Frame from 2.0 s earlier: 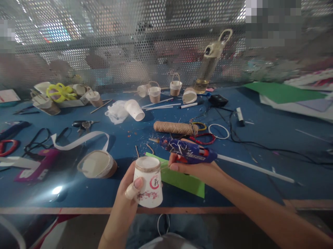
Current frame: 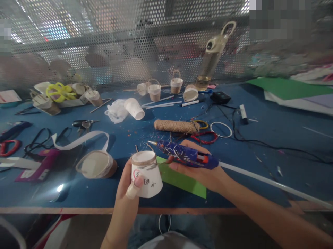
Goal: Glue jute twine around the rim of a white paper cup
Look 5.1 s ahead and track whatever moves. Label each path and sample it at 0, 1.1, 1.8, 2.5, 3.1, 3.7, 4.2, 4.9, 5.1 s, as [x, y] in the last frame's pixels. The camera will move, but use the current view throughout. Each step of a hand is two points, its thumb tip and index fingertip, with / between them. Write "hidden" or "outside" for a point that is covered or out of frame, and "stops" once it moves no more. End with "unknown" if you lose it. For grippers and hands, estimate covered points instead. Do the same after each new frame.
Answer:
white printed paper cup: [146, 175] [142, 174] [142, 172] [141, 173] [144, 176] [147, 176] [148, 177] [151, 181] [153, 181]
blue hot glue gun: [189, 155] [198, 164] [199, 172] [199, 168] [203, 151] [197, 157] [196, 155] [189, 157] [186, 156]
left hand: [142, 170]/[143, 157] [135, 169]/[139, 159] [140, 170]/[134, 159] [136, 170]/[136, 161] [138, 172]/[142, 160] [143, 171]/[145, 162] [143, 172]/[146, 163] [147, 175]/[151, 166] [148, 175]/[152, 164]
right hand: [169, 167]/[176, 159] [179, 166]/[193, 170] [183, 172]/[199, 172] [186, 168]/[199, 170] [177, 158]/[185, 155] [170, 171]/[181, 162] [171, 164]/[182, 160] [167, 166]/[177, 161] [166, 163]/[176, 161]

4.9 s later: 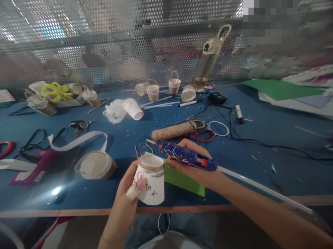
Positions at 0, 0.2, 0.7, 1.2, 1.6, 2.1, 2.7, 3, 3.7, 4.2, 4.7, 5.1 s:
white printed paper cup: [151, 181] [152, 180] [156, 175] [154, 177] [154, 177] [152, 175] [142, 173] [140, 172] [141, 171] [140, 171] [140, 174] [148, 176]
blue hot glue gun: [187, 156] [185, 155] [187, 154] [185, 162] [186, 162] [186, 162] [194, 168] [194, 169] [195, 173] [195, 172] [198, 158] [187, 158]
left hand: [146, 175]/[150, 165] [148, 174]/[152, 164] [145, 168]/[150, 160] [159, 174]/[155, 159] [158, 173]/[155, 159] [155, 172]/[151, 158] [140, 170]/[137, 157] [136, 168]/[135, 156] [137, 168]/[135, 157] [137, 168]/[135, 157] [132, 167]/[138, 156] [144, 170]/[144, 158]
right hand: [166, 165]/[176, 160] [166, 162]/[175, 160] [167, 159]/[178, 158] [166, 170]/[173, 164] [167, 167]/[175, 162] [167, 168]/[174, 163] [177, 168]/[188, 170] [179, 169]/[190, 171] [182, 173]/[194, 170] [183, 171]/[195, 170] [183, 161]/[194, 164] [168, 168]/[178, 163]

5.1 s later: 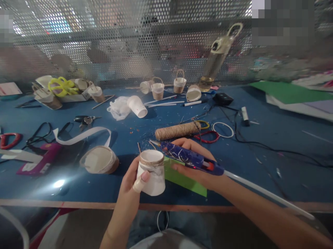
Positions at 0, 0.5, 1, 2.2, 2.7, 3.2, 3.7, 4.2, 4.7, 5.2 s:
white printed paper cup: [151, 173] [150, 172] [153, 176] [158, 173] [161, 173] [156, 170] [156, 167] [155, 171] [156, 174] [161, 166]
blue hot glue gun: [191, 158] [203, 158] [194, 154] [188, 151] [189, 153] [187, 156] [187, 155] [189, 156] [189, 158] [191, 146]
left hand: [148, 167]/[148, 155] [148, 165]/[148, 156] [149, 167]/[153, 156] [146, 160]/[151, 156] [148, 165]/[153, 159] [139, 160]/[149, 155] [157, 166]/[147, 153] [147, 161]/[150, 156] [141, 159]/[141, 160] [144, 160]/[145, 170]
right hand: [172, 166]/[182, 162] [176, 165]/[186, 161] [171, 161]/[180, 159] [170, 157]/[181, 157] [171, 156]/[179, 157] [171, 160]/[175, 159] [169, 162]/[172, 154] [170, 163]/[177, 160] [168, 167]/[175, 159] [171, 157]/[176, 149]

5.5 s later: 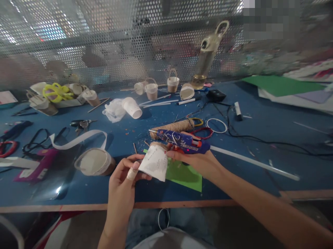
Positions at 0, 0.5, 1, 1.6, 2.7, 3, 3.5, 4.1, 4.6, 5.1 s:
white printed paper cup: [155, 163] [155, 164] [154, 165] [150, 169] [147, 170] [142, 166] [137, 165] stops
blue hot glue gun: [183, 140] [183, 141] [184, 144] [186, 153] [185, 155] [186, 155] [191, 160] [189, 163] [187, 165] [187, 166]
left hand: [139, 160]/[137, 171] [132, 159]/[136, 177] [137, 161]/[142, 157] [155, 169]/[143, 149] [151, 169]/[140, 152] [147, 167]/[130, 149] [143, 165]/[126, 150] stops
right hand: [164, 154]/[170, 146] [164, 154]/[169, 146] [163, 156]/[171, 150] [165, 162]/[171, 156] [165, 162]/[173, 158] [167, 160]/[176, 159] [179, 163]/[186, 163] [178, 163]/[189, 163] [178, 166]/[189, 165] [177, 167]/[189, 165]

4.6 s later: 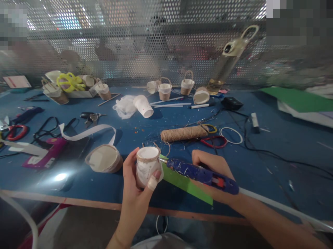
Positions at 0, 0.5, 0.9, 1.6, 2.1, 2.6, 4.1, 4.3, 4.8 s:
white printed paper cup: [149, 167] [150, 167] [149, 168] [155, 171] [156, 170] [158, 173] [158, 179] [159, 181] [160, 185]
blue hot glue gun: [202, 175] [202, 176] [201, 172] [210, 157] [200, 161] [202, 155] [200, 143] [200, 144] [192, 149]
left hand: [156, 169]/[138, 151] [156, 168]/[138, 151] [155, 168]/[138, 150] [156, 170]/[143, 150] [160, 170]/[147, 149] [163, 172]/[150, 153] [164, 181]/[151, 154] [164, 185]/[153, 155] [165, 192]/[156, 157]
right hand: [190, 174]/[204, 175] [190, 175]/[204, 175] [191, 170]/[205, 173] [186, 159]/[192, 158] [176, 168]/[182, 162] [178, 164]/[185, 161] [183, 144]/[187, 140] [182, 147]/[185, 134] [178, 153]/[176, 143]

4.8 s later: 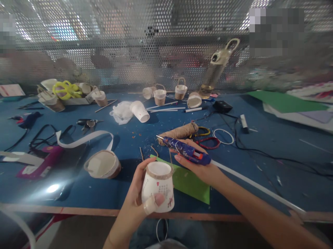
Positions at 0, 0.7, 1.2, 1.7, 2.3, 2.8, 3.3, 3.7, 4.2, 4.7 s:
white printed paper cup: [158, 187] [155, 188] [150, 177] [148, 176] [153, 185] [168, 203] [155, 187] [149, 181] stops
blue hot glue gun: [187, 151] [236, 167] [216, 165] [205, 170] [210, 166] [189, 163] [211, 158] [211, 163] [208, 167] [204, 169]
spool of jute twine: [178, 133] [182, 137] [169, 140] [148, 134] [146, 133] [146, 133] [152, 134] [163, 134] [168, 135] [168, 135]
left hand: [164, 193]/[153, 160] [159, 192]/[152, 159] [152, 180]/[144, 155] [142, 175]/[142, 154] [148, 179]/[150, 160] [168, 212]/[171, 176] [151, 183]/[152, 160] [143, 174]/[144, 156] stops
right hand: [174, 156]/[172, 146] [202, 157]/[218, 162] [190, 162]/[203, 165] [188, 175]/[198, 172] [187, 166]/[198, 169] [177, 172]/[179, 169] [190, 165]/[192, 165] [190, 168]/[199, 170] [187, 169]/[200, 174] [187, 172]/[200, 174]

